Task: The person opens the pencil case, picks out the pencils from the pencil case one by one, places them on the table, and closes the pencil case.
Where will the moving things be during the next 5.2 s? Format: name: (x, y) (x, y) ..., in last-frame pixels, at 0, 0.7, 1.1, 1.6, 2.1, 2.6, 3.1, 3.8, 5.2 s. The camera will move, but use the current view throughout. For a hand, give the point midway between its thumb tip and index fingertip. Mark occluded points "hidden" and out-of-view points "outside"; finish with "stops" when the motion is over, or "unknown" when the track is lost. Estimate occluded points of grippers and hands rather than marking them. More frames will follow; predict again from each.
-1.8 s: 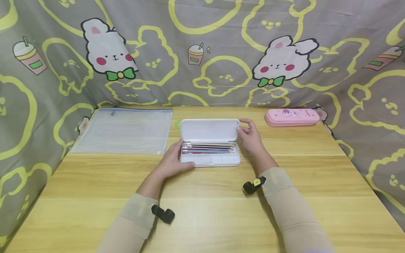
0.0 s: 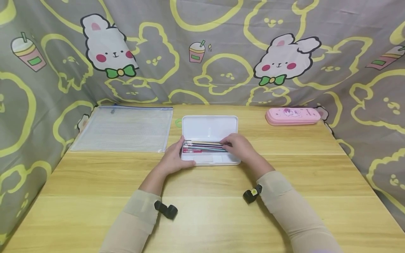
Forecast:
yellow pencil: (209, 143) (209, 143) (216, 139) (262, 139) (280, 142) stops
teal pencil: (209, 149) (209, 149) (209, 149) (209, 149) (209, 149) (209, 149) (209, 149) (209, 149) (276, 144)
right hand: (222, 146) (222, 146) (228, 141) (272, 143) (288, 144) (284, 142) (237, 146) (226, 153) (294, 151)

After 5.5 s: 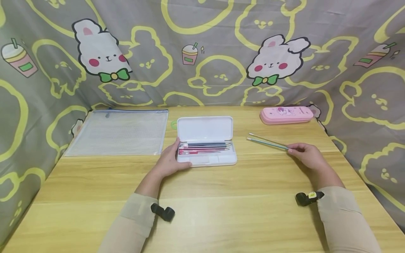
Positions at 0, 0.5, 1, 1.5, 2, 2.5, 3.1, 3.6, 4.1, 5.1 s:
dark blue pencil: hidden hidden hidden hidden hidden (205, 145) (209, 143) (243, 140) (268, 146) (269, 148)
right hand: (289, 149) (287, 150) (279, 146) (239, 146) (223, 148) (223, 148) (230, 146) (262, 146) (284, 153) (285, 154)

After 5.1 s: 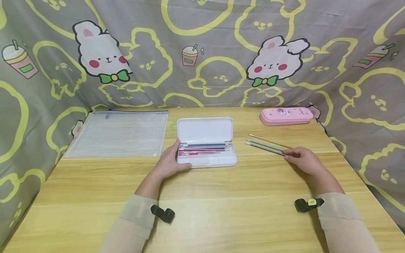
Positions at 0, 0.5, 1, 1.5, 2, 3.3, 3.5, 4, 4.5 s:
red striped pencil: (204, 150) (204, 150) (204, 150) (204, 150) (204, 149) (258, 146) (265, 150) (269, 154) (271, 155)
right hand: (285, 155) (265, 147) (233, 146) (223, 150) (222, 151) (275, 151) (283, 155) (289, 160) (286, 158)

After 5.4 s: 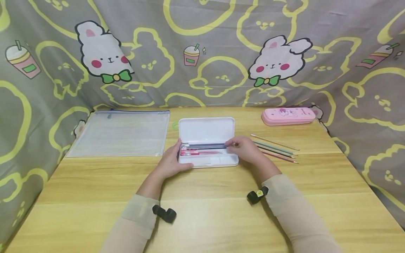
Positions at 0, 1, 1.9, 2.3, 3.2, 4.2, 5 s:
teal pencil: hidden (205, 148) (208, 147) (232, 145) (272, 159) (269, 163) (269, 163)
right hand: (227, 148) (224, 150) (231, 147) (251, 147) (291, 164) (262, 151) (222, 150)

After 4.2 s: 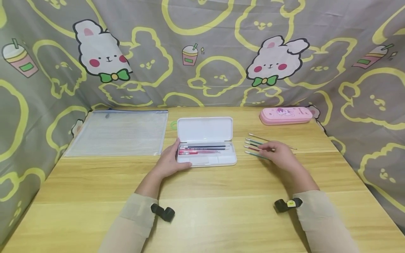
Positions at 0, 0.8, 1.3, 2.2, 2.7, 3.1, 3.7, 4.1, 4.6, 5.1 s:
dark blue pencil: (206, 148) (206, 148) (205, 147) (219, 143) (256, 148) (267, 159) (267, 163) stops
right hand: (260, 151) (221, 149) (221, 150) (238, 145) (276, 154) (287, 166) (287, 171) (275, 158) (236, 145) (221, 147)

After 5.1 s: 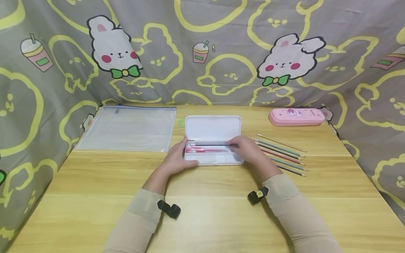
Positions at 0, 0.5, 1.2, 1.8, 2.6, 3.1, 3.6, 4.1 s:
dark blue pencil: (213, 145) (214, 147) (216, 145) (256, 151) (277, 172) (269, 171) stops
right hand: (229, 146) (228, 148) (233, 146) (273, 155) (295, 180) (291, 172) (261, 141) (240, 116)

